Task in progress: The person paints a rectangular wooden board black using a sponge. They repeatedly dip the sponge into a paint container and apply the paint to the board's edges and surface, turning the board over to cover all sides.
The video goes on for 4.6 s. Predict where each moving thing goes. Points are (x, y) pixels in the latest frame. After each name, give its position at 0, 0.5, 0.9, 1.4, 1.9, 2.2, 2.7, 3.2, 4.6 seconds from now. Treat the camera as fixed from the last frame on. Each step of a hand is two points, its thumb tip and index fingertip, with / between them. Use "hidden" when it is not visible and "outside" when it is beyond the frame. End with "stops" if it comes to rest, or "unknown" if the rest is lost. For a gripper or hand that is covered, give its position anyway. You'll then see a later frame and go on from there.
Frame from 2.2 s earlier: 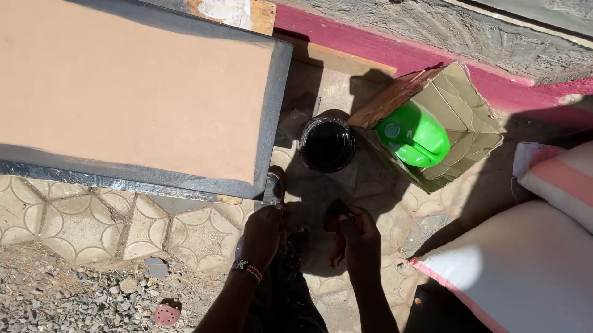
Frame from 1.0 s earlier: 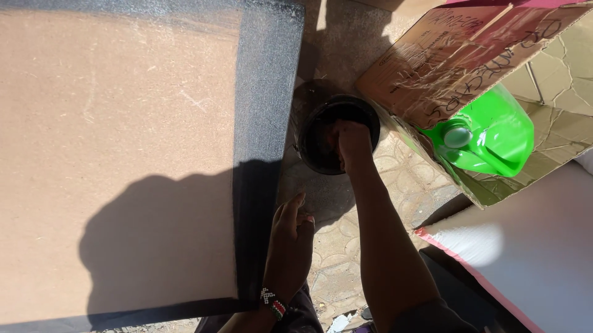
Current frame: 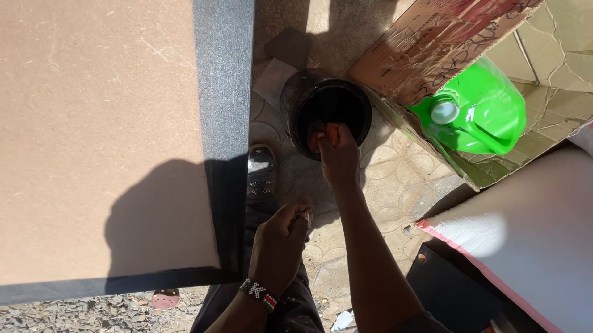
wooden board with black painted edges: (111, 134) (111, 134) (111, 134) (111, 134) outside outside outside outside outside
orange sponge with black paint: (322, 136) (322, 148) (333, 193) (352, 224) (285, 274) (257, 249) (302, 53) (263, 256) outside
left hand: (305, 216)/(313, 209) (302, 221)/(309, 212) (328, 263)/(334, 249) (288, 193)/(270, 208) (179, 153)/(120, 75) (200, 157)/(112, 72) (228, 164)/(139, 76) (222, 159)/(129, 75) (219, 144)/(115, 60)
right hand: (322, 137)/(323, 136) (324, 144)/(324, 135) (344, 180)/(336, 193) (362, 221)/(349, 225) (284, 271)/(288, 257) (257, 259)/(258, 245) (296, 58)/(305, 39) (266, 256)/(270, 243) outside

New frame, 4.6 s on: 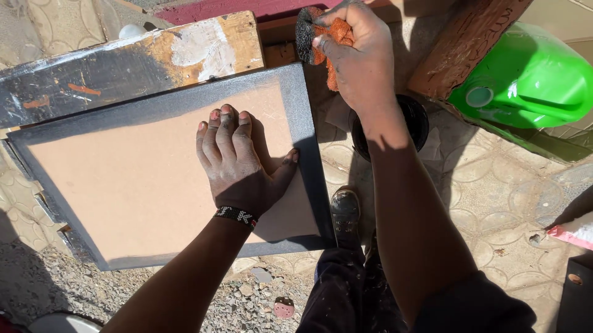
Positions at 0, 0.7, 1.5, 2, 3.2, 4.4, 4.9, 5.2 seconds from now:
wooden board with black painted edges: (181, 171) (184, 171) (177, 175) (185, 172) (183, 171) (190, 185) (199, 179) (219, 157)
orange sponge with black paint: (321, 39) (353, 248) (355, 281) (335, 117) (341, 196) (356, 280) (330, 289) (351, 267)
left hand: (295, 151)/(243, 116) (296, 149)/(244, 116) (292, 149)/(247, 115) (292, 148)/(245, 115) (289, 148)/(243, 113) (216, 250)/(204, 256) (201, 238)/(198, 244) (202, 246)/(203, 242)
right hand: (321, 44)/(320, 27) (351, 247)/(355, 243) (348, 280)/(348, 275) (330, 115)/(340, 110) (330, 179)/(324, 184) (357, 247)/(345, 256) (321, 259)/(322, 262) (345, 222)/(336, 243)

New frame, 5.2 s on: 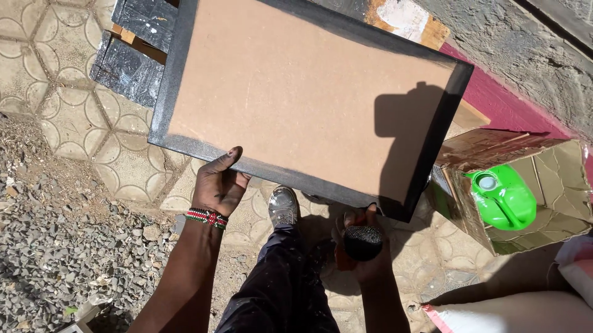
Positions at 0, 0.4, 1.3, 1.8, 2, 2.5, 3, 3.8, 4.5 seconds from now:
wooden board with black painted edges: (308, 100) (283, 130) (321, 129) (281, 163) stops
orange sponge with black paint: (359, 244) (400, 224) (409, 211) (447, 202) (424, 205) (394, 180) (391, 178) (396, 198) (400, 219)
left hand: (237, 156)/(238, 153) (280, 215)/(285, 211) (353, 200)/(384, 192) (369, 213)/(383, 211) (366, 200)/(383, 200) (366, 185)/(380, 190) (362, 192)/(376, 198) (359, 203)/(372, 209) (367, 235)/(373, 241)
right hand: (375, 210)/(361, 221) (413, 197)/(391, 183) (386, 214)/(396, 183) (447, 197)/(438, 195) (441, 192)/(428, 194) (398, 173)/(396, 173) (400, 169)/(396, 173) (388, 188)/(385, 184) (410, 211)/(399, 216)

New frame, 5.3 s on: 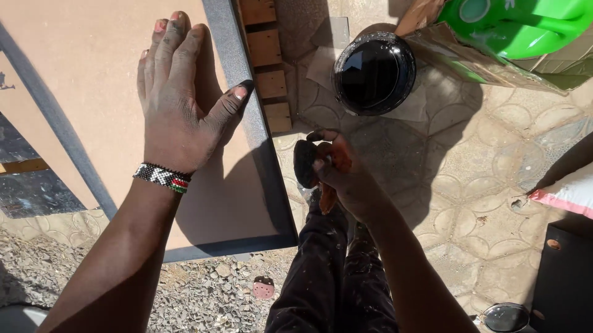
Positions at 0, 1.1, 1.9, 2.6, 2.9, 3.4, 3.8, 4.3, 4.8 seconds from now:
wooden board with black painted edges: (153, 97) (145, 97) (173, 118) (152, 108) (177, 126) (182, 128) (192, 136) (192, 136) (177, 115)
orange sponge with black paint: (319, 165) (331, 271) outside (314, 158) (317, 185) (303, 140) (309, 27) outside (308, 129)
left hand: (244, 92)/(203, 32) (213, 61)/(155, 23) (216, 51)/(169, 4) (216, 58)/(164, 10) (251, 88)/(209, 41) (245, 65)/(200, 11) (257, 72)/(210, 12) (259, 76)/(212, 16) (257, 59)/(210, 8)
right hand: (314, 164)/(312, 142) (315, 273)/(316, 261) outside (313, 154)/(305, 154) (323, 180)/(318, 173) (307, 138)/(307, 136) (300, 27)/(307, 28) outside (303, 124)/(311, 125)

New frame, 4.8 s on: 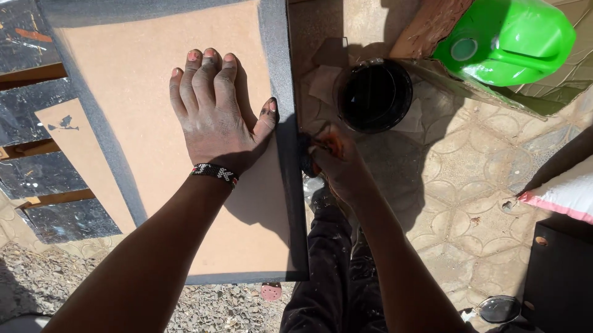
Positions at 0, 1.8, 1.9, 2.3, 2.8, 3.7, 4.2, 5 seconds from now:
wooden board with black painted edges: (190, 139) hidden hidden (227, 133) (236, 131) (262, 101) (245, 108) (235, 193)
orange sponge with black paint: (316, 154) (327, 260) (327, 271) (320, 42) (318, 253) (332, 270) (289, 254) (334, 201)
right hand: (310, 149)/(318, 149) (316, 251)/(316, 251) (327, 262)/(325, 266) (322, 49)/(324, 37) (322, 247)/(314, 244) (330, 270)/(337, 257) (284, 256)/(292, 239) (343, 204)/(349, 188)

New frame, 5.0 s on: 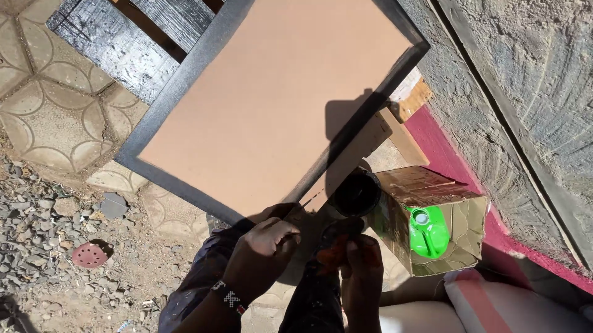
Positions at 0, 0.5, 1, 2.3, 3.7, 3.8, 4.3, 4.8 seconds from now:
wooden board with black painted edges: (278, 97) (278, 97) (278, 97) (278, 97) (265, 94) (264, 87) (262, 92) (275, 91)
orange sponge with black paint: (337, 242) (366, 225) (349, 180) (354, 199) (363, 154) (360, 140) (295, 194) (347, 129)
left hand: (291, 234)/(297, 233) (360, 254)/(363, 247) (347, 225)/(340, 211) (330, 225)/(335, 218) (275, 151)/(275, 152) (278, 127)/(274, 139) (301, 108)/(288, 141) (298, 108)/(285, 138)
right hand: (348, 250)/(351, 243) (367, 222)/(370, 212) (351, 188)/(352, 190) (351, 190)/(352, 190) (376, 158)/(371, 145) (356, 147)/(362, 134) (301, 190)/(301, 190) (344, 133)/(345, 129)

